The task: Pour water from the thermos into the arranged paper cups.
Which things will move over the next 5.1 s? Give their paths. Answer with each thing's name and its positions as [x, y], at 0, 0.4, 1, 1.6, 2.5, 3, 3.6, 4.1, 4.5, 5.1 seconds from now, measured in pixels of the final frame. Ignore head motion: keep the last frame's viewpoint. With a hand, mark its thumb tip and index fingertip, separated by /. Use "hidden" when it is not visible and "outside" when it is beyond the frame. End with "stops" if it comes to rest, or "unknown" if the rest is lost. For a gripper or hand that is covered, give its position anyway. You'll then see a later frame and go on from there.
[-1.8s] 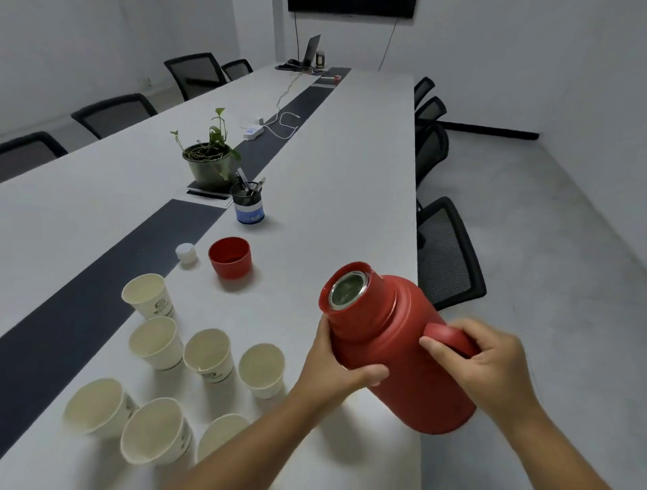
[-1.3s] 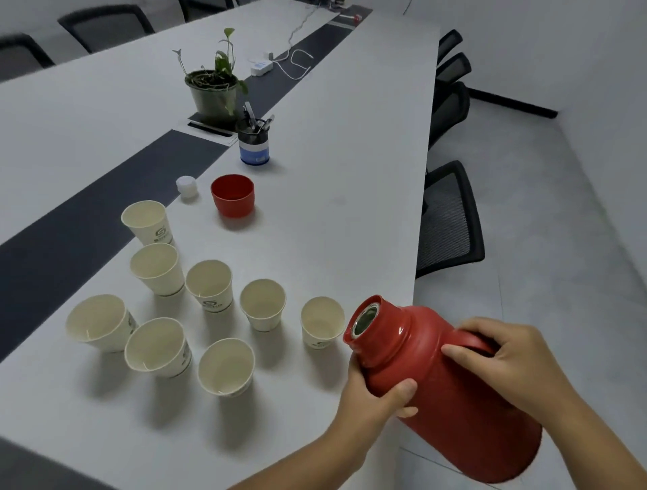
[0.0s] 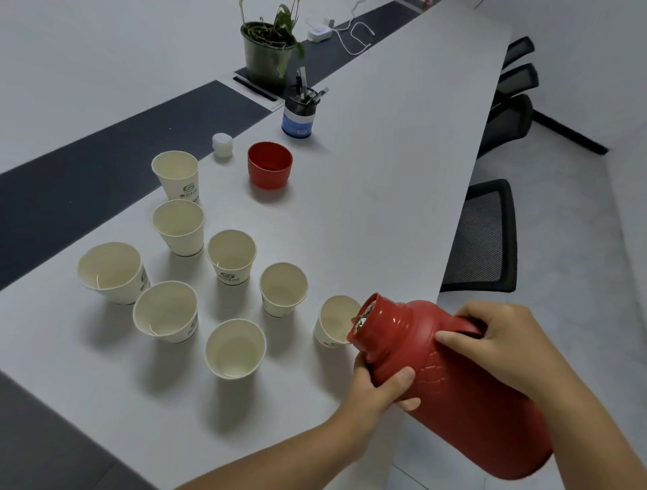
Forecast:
red thermos: [451, 387] [450, 385] [451, 385] [451, 385] [444, 377] [444, 363] [420, 248] [359, 214] stops
left hand: [414, 377]/[392, 343] [410, 374]/[392, 340] [411, 372]/[393, 342] [415, 373]/[393, 341] [418, 377]/[387, 331] [453, 392]/[412, 307] [431, 273]/[433, 203] [370, 228]/[368, 169] [333, 206]/[327, 164] [147, 180]/[139, 156]
right hand: [430, 334]/[455, 343] [427, 328]/[449, 333] [427, 328]/[444, 331] [429, 330]/[448, 335] [439, 338]/[461, 344] [474, 366]/[491, 356] [448, 273]/[466, 269] [384, 233]/[396, 228] [403, 239]/[411, 232] [182, 173]/[213, 147]

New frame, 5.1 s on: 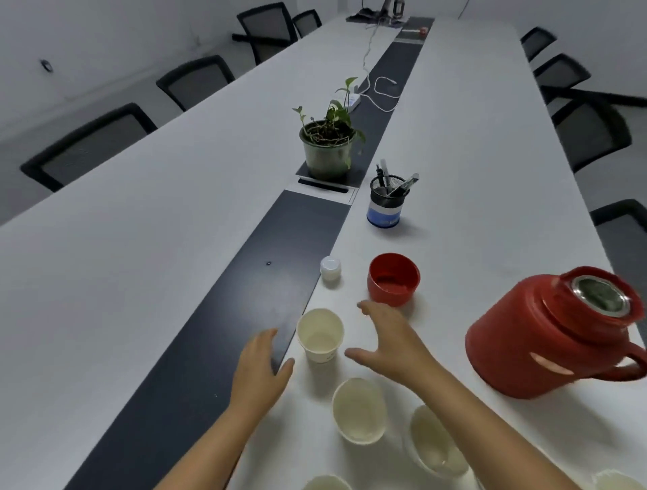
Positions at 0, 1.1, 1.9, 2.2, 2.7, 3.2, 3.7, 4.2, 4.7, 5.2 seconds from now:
red thermos: [551, 335] [551, 335] [551, 335] [551, 335] [551, 335] [549, 335] outside outside outside outside
white paper cup: [320, 334] outside outside outside outside stops
left hand: [290, 353]/[270, 323] outside outside outside outside [574, 379]/[552, 297] outside unknown
right hand: [342, 348]/[355, 299] outside outside outside outside [597, 365]/[620, 369] outside unknown

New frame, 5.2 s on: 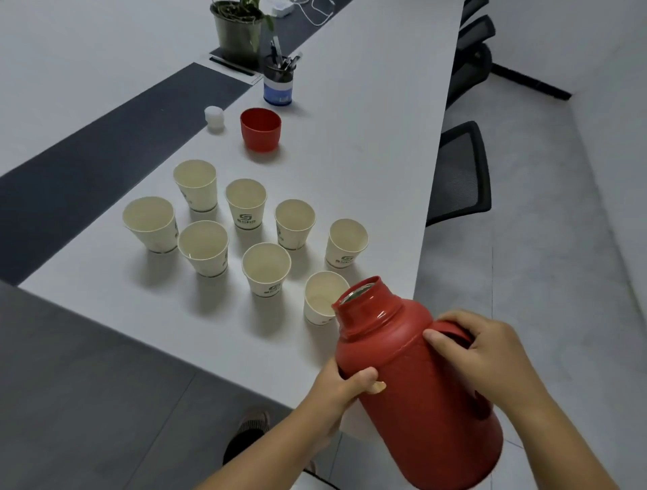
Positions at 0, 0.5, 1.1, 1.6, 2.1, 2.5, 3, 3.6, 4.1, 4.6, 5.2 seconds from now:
red thermos: [417, 386] [414, 369] [414, 366] [414, 365] [414, 363] [413, 360] [415, 359] [417, 353] [416, 354] [406, 317] [436, 166]
left hand: [386, 390]/[379, 358] [375, 370]/[382, 350] [369, 365]/[386, 353] [370, 359]/[384, 349] [370, 362]/[362, 333] [369, 363]/[359, 334] [368, 356]/[362, 334] [371, 349]/[364, 332] [375, 355]/[366, 331] [391, 364]/[365, 276] [434, 187]/[432, 116]
right hand: [420, 334]/[426, 338] [399, 299]/[404, 304] [390, 286]/[402, 291] [389, 284]/[405, 288] [393, 294]/[408, 301] [388, 293]/[404, 300] [385, 286]/[401, 290] [383, 282]/[395, 285] [388, 286]/[403, 291] [443, 328]/[449, 311] [466, 195]/[477, 185]

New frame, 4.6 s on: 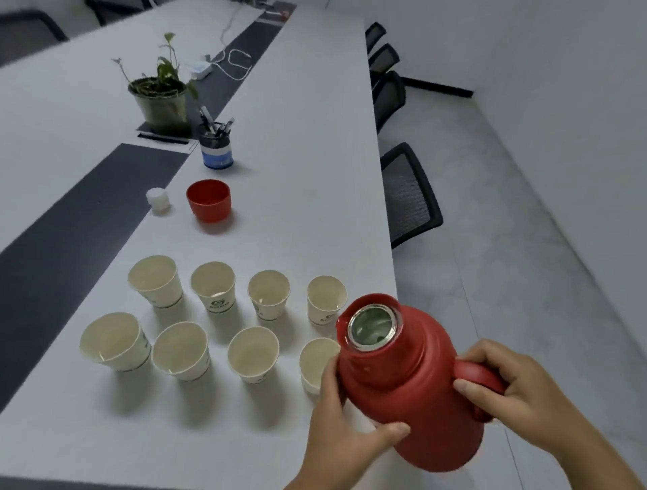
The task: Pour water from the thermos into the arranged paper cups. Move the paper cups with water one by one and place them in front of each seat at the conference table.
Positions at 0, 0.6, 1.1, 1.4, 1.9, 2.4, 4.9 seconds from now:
red thermos: [409, 382] [389, 225] [333, 219] [326, 220] [321, 209] stops
white paper cup: [318, 366] [318, 366] [318, 366] [318, 366] [318, 366] [318, 366] [596, 186]
white paper cup: [254, 355] [254, 355] [254, 355] [254, 355] [254, 355] [254, 355] [518, 194]
left hand: [411, 442]/[359, 350] [398, 242]/[378, 178] [339, 222]/[329, 175] [333, 222]/[318, 179] [312, 231]/[296, 206] [278, 398]/[239, 374] [530, 206]/[508, 196]
right hand: [447, 385]/[450, 375] [425, 237]/[433, 228] [359, 226]/[366, 218] [351, 224]/[358, 216] [373, 243]/[377, 224] [321, 424]/[330, 355] [576, 203]/[590, 185]

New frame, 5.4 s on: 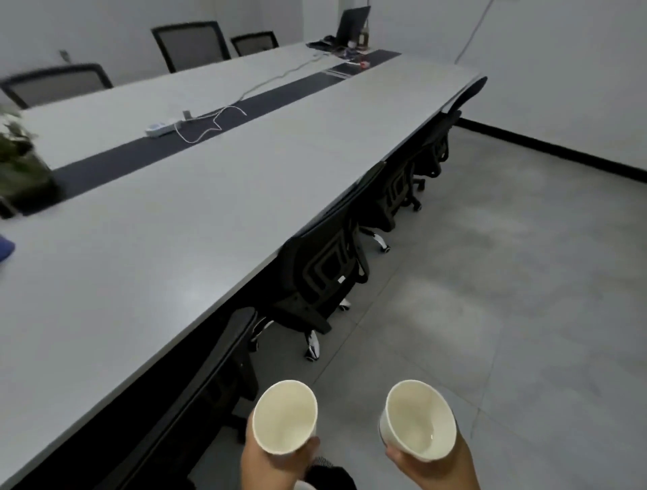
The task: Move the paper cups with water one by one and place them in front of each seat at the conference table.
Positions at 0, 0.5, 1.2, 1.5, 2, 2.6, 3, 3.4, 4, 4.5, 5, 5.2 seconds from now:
white paper cup: [334, 455] [275, 245] [117, 199] [125, 205] [166, 184] [217, 163] [213, 167] stops
white paper cup: [285, 418] [207, 287] [8, 264] outside stops
left hand: [325, 454]/[288, 405] [239, 297]/[196, 282] [43, 257]/outside [12, 278]/outside [68, 281]/[32, 299] [164, 240]/[146, 235] [163, 240]/[146, 234] [164, 240]/[147, 234] [143, 280]/[119, 269] outside outside unknown

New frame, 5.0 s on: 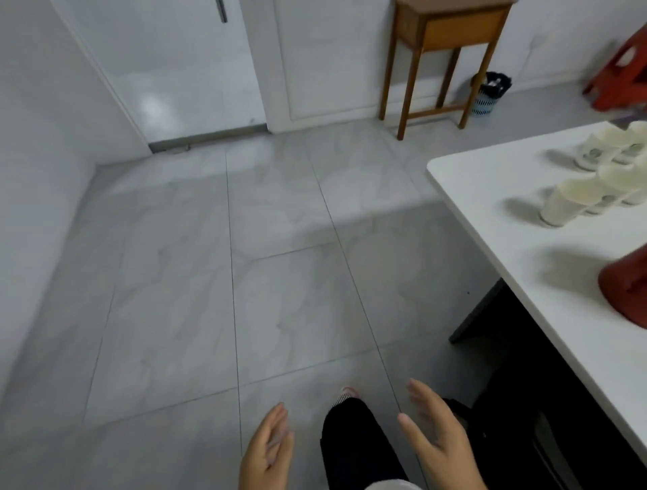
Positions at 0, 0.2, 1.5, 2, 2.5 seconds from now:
left hand: [289, 436]/[287, 405] [294, 291]/[296, 275] [440, 92]/[449, 93] [550, 100]/[564, 99] [599, 137]/[634, 143]
right hand: [394, 423]/[401, 387] [385, 304]/[390, 274] [486, 98]/[504, 81] [538, 105]/[555, 97] [571, 146]/[588, 164]

